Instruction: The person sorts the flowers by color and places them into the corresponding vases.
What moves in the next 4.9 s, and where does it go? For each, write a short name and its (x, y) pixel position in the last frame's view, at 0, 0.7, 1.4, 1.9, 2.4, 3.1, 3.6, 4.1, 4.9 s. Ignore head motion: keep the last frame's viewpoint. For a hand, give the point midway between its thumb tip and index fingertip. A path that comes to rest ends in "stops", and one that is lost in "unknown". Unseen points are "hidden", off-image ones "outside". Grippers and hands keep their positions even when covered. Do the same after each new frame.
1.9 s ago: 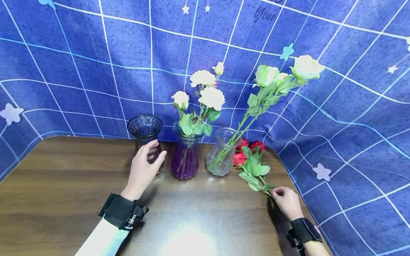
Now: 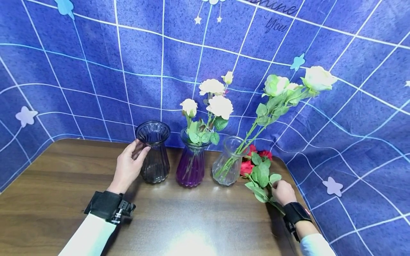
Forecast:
red rose with leafy stem: (265, 175) (298, 161) (339, 142) (324, 105) (276, 57) (197, 37) (184, 52) (177, 73) (166, 98)
right hand: (269, 190) (297, 182) (321, 160) (302, 127) (253, 83) (185, 54) (174, 70) (167, 88) (157, 112)

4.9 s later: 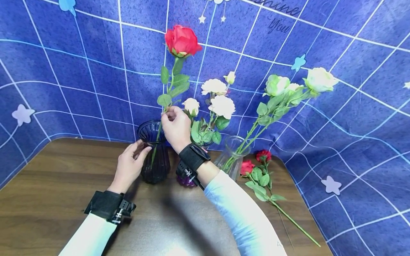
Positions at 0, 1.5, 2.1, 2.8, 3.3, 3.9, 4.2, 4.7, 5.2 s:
red rose with leafy stem: (168, 97) (155, 109) stops
red rose with leafy stem: (263, 192) (263, 192) (263, 192) (263, 192) (263, 192) (263, 192) (263, 192) (263, 192) (275, 187)
right hand: (160, 112) (168, 120) (220, 117) (274, 156) (282, 194) (274, 205) stops

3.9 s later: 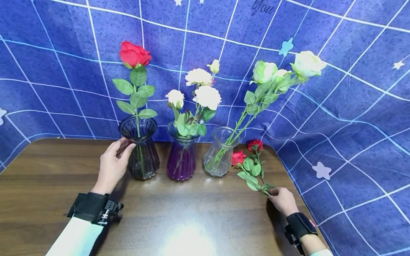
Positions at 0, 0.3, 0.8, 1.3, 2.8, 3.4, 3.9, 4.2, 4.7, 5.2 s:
red rose with leafy stem: (254, 182) (254, 182) (254, 182) (255, 181) (286, 138) (230, 89) (173, 55) (154, 54) (147, 65) (144, 79)
right hand: (266, 195) (266, 195) (264, 194) (265, 193) (277, 156) (219, 112) (167, 78) (149, 74) (141, 82) (140, 97)

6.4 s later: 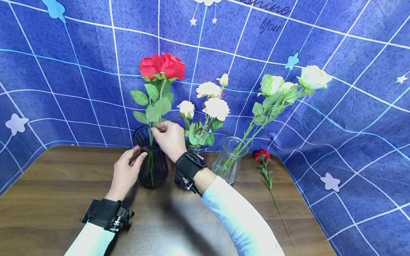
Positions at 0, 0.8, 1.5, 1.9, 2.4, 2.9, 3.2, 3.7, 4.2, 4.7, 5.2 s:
red rose with leafy stem: (157, 112) (156, 116) (154, 124) stops
right hand: (149, 128) (152, 137) (153, 141) (153, 137) (170, 128) (230, 132) (258, 142) (274, 166) (274, 189) (269, 192) (267, 190)

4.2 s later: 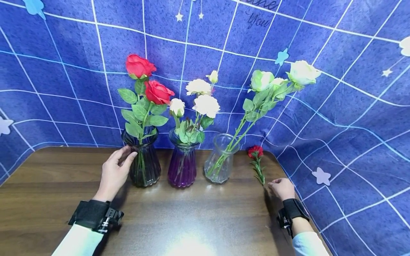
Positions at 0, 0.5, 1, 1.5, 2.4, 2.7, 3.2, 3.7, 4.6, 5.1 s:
red carnation with thin stem: (259, 172) (259, 172) (259, 172) (258, 172) (271, 167) (279, 159) (289, 150) (290, 133) (228, 87) (204, 58)
right hand: (267, 185) (262, 189) (259, 187) (259, 186) (269, 181) (271, 174) (279, 167) (276, 155) (214, 115) (189, 88)

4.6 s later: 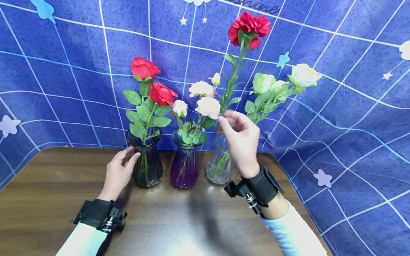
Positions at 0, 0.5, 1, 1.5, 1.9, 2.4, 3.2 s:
red carnation with thin stem: (231, 88) (208, 61) (185, 51) (172, 64) (164, 83) (162, 102) (146, 111)
right hand: (217, 116) (192, 90) (172, 78) (160, 90) (155, 105) (152, 121) (151, 129)

